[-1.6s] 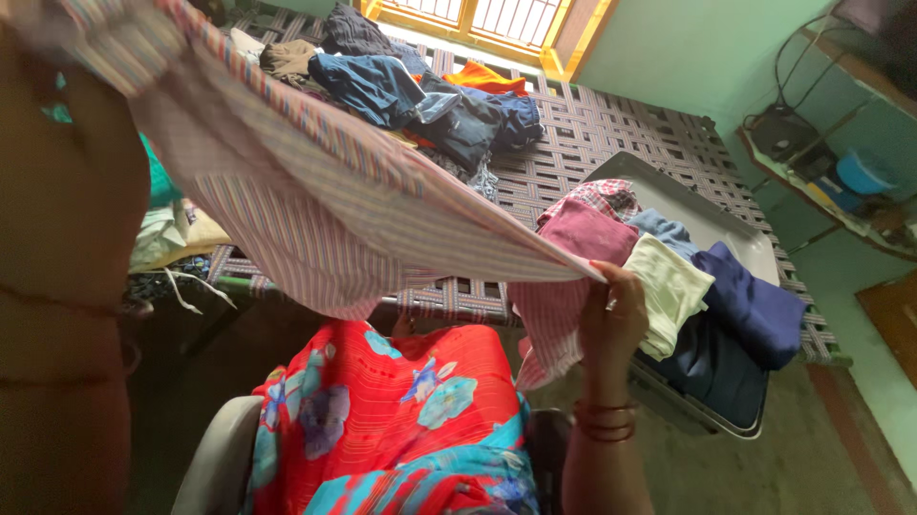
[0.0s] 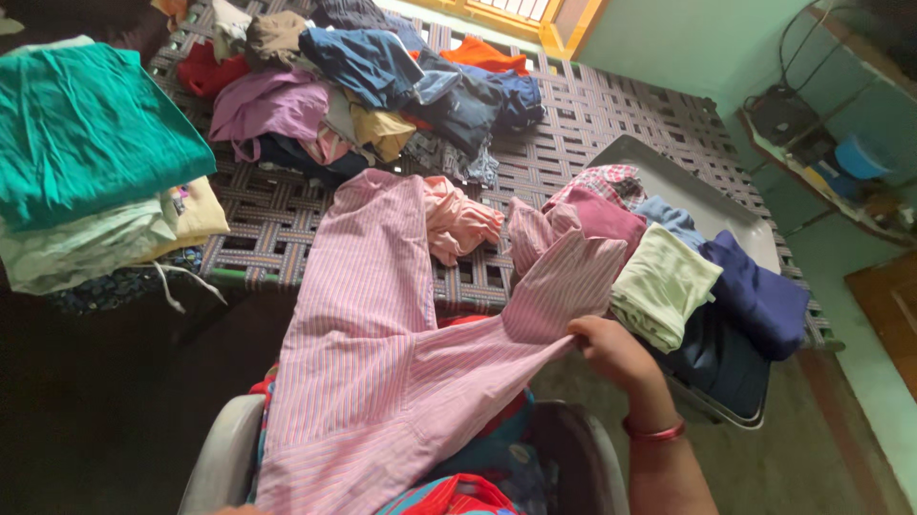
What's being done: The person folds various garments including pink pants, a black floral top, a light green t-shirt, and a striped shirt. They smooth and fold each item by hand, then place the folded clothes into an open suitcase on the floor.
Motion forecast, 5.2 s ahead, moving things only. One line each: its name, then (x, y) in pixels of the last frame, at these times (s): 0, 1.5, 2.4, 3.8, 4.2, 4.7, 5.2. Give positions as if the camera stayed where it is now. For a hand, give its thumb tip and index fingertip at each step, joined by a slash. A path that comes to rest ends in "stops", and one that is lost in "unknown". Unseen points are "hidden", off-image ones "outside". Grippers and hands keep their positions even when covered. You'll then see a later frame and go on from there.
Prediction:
pink striped shirt: (401, 379) (386, 327) (410, 331) (409, 328) (408, 327) (413, 317) (409, 311)
crumpled peach garment: (458, 219) (458, 219) (476, 188) (511, 178) stops
left hand: outside/(230, 508) (421, 417)/(419, 378) (417, 406)/(420, 393) unknown
right hand: (584, 346)/(571, 335) (359, 241)/(356, 233) (511, 167)/(515, 174) (436, 194)/(440, 189) (455, 190)/(456, 190) (449, 208)/(449, 196) (411, 193)/(412, 187)

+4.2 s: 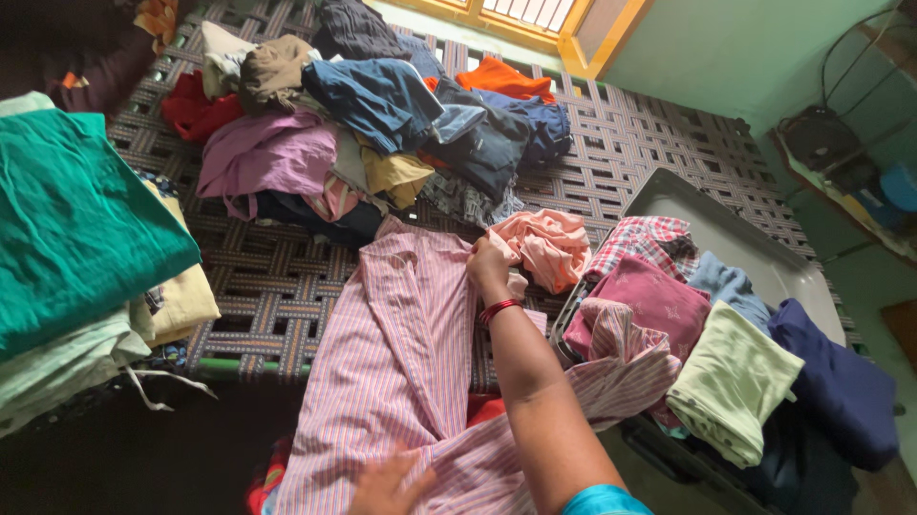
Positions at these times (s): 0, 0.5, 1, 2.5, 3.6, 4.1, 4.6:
left hand: (427, 509)/(427, 458) (412, 433)/(396, 382) (400, 420)/(387, 372) (399, 433)/(389, 382) stops
right hand: (474, 252)/(475, 250) (469, 275)/(467, 260) (425, 261)/(425, 253) (394, 285)/(401, 285) (423, 272)/(425, 273) (411, 275)/(421, 278) (487, 272)/(494, 270)

